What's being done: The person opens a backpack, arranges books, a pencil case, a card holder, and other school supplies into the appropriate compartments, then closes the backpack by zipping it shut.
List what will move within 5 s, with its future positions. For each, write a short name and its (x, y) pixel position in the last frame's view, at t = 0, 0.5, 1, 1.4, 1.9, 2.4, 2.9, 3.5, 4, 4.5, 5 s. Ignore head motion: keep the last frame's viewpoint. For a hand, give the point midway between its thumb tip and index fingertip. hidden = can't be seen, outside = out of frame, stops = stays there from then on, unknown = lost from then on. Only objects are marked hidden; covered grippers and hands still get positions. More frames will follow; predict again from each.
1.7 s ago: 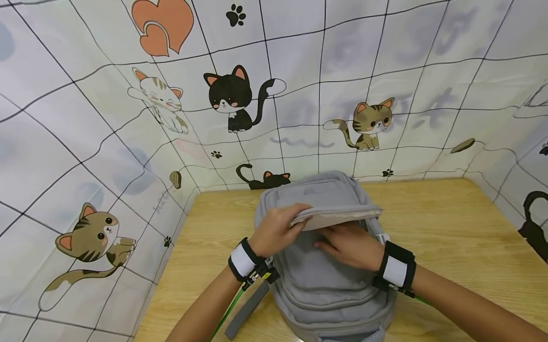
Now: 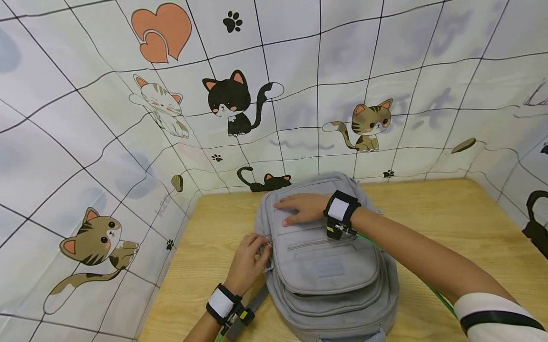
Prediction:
left hand: (275, 247) (277, 260) (284, 277) (286, 278) (296, 289) (306, 295) (304, 290) (300, 282) (299, 281) (296, 280) (318, 300)
right hand: (281, 214) (280, 217) (287, 209) (292, 208) (294, 202) (295, 201) (296, 205) (307, 295) (305, 300) (323, 311) (324, 308)

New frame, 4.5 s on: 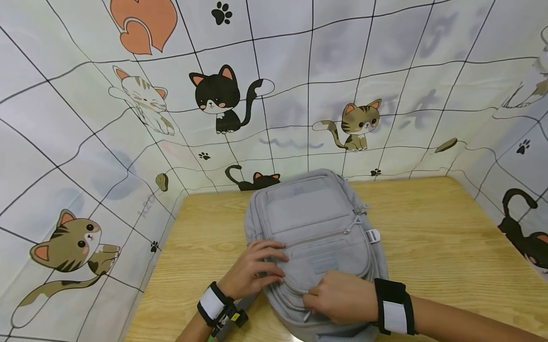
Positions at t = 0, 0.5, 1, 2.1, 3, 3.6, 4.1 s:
left hand: (287, 281) (309, 300) (302, 297) (316, 293) (333, 290) (334, 292) (296, 238)
right hand: (315, 311) (316, 308) (331, 298) (354, 288) (364, 254) (358, 228) (362, 227)

